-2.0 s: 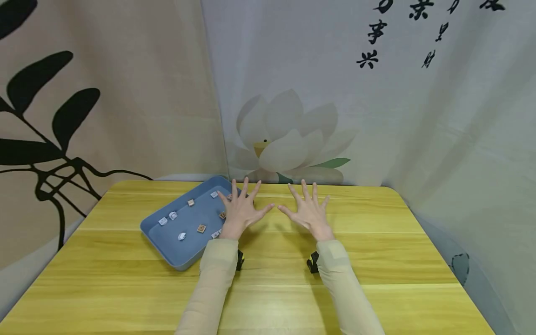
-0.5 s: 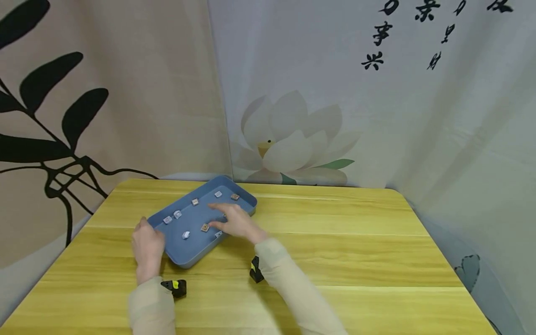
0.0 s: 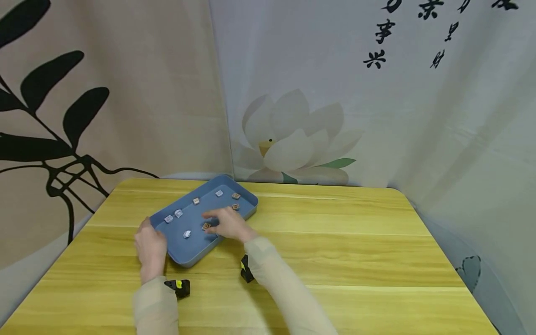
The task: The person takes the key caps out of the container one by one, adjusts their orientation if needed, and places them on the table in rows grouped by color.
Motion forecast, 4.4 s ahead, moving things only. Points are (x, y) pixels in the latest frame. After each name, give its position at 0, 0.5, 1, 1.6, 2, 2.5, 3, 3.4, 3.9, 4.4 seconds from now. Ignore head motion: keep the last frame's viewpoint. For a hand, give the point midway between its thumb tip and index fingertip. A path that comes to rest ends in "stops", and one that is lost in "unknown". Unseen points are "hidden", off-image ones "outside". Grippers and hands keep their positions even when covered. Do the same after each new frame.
pink key cap: (206, 226) (205, 226) (205, 226) (219, 214) (233, 208) (251, 206) (267, 205) (273, 203) (279, 202) (282, 204)
right hand: (199, 223) (199, 226) (200, 224) (214, 213) (229, 208) (245, 206) (259, 205) (265, 203) (271, 202) (275, 202)

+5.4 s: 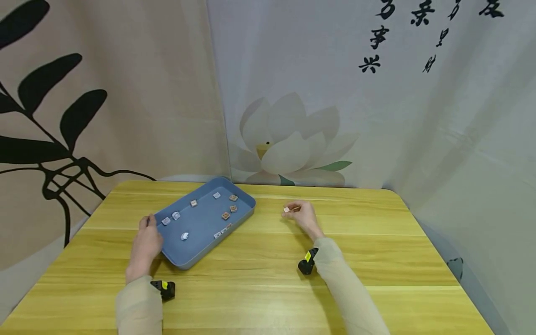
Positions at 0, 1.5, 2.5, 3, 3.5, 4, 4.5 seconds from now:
right hand: (279, 210) (281, 216) (253, 198) (223, 207) (218, 214) (219, 214) (219, 209)

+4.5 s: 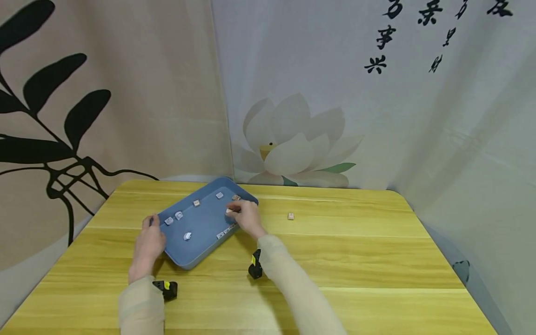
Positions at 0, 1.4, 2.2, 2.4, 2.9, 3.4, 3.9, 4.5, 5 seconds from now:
pink key cap: (229, 212) (273, 204) (302, 211) stops
right hand: (222, 210) (267, 204) (295, 212) (295, 213) (294, 216) (296, 210) (269, 196) (227, 212) (224, 221)

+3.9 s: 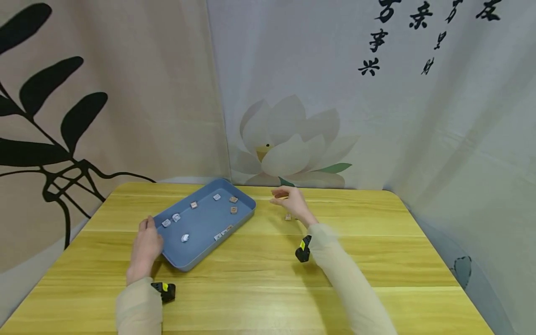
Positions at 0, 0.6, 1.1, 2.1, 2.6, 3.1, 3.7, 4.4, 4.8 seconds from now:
pink key cap: (229, 227) (229, 227) (229, 227) (228, 227) (229, 226) (234, 217) (246, 214) (275, 210) (293, 207)
right hand: (266, 196) (225, 213) (222, 223) (220, 227) (222, 223) (228, 215) (240, 212) (268, 209) (287, 207)

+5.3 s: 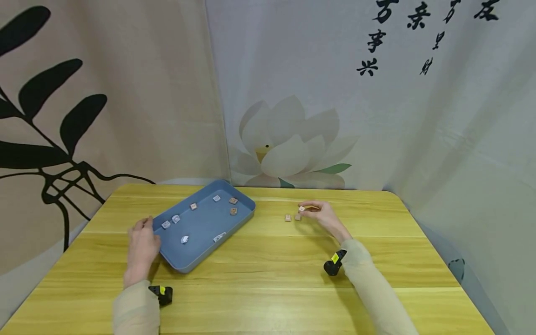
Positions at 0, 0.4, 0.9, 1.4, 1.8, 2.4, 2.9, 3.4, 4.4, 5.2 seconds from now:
right hand: (295, 208) (299, 209) (302, 215) (300, 216) (301, 216) (303, 204) (264, 192) (236, 202) (226, 209) (225, 209)

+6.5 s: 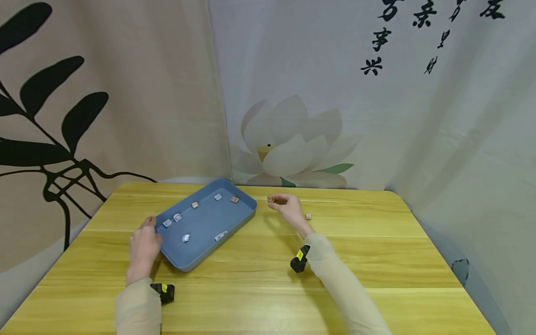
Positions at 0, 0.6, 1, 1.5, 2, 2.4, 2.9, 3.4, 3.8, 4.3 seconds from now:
pink key cap: (271, 200) (284, 202) (291, 203) (303, 205) (313, 207) (318, 213) (317, 216) (318, 216) (317, 217) hidden
right hand: (263, 200) (276, 201) (282, 203) (295, 204) (306, 206) (311, 212) (310, 216) (311, 216) (308, 198) (269, 191)

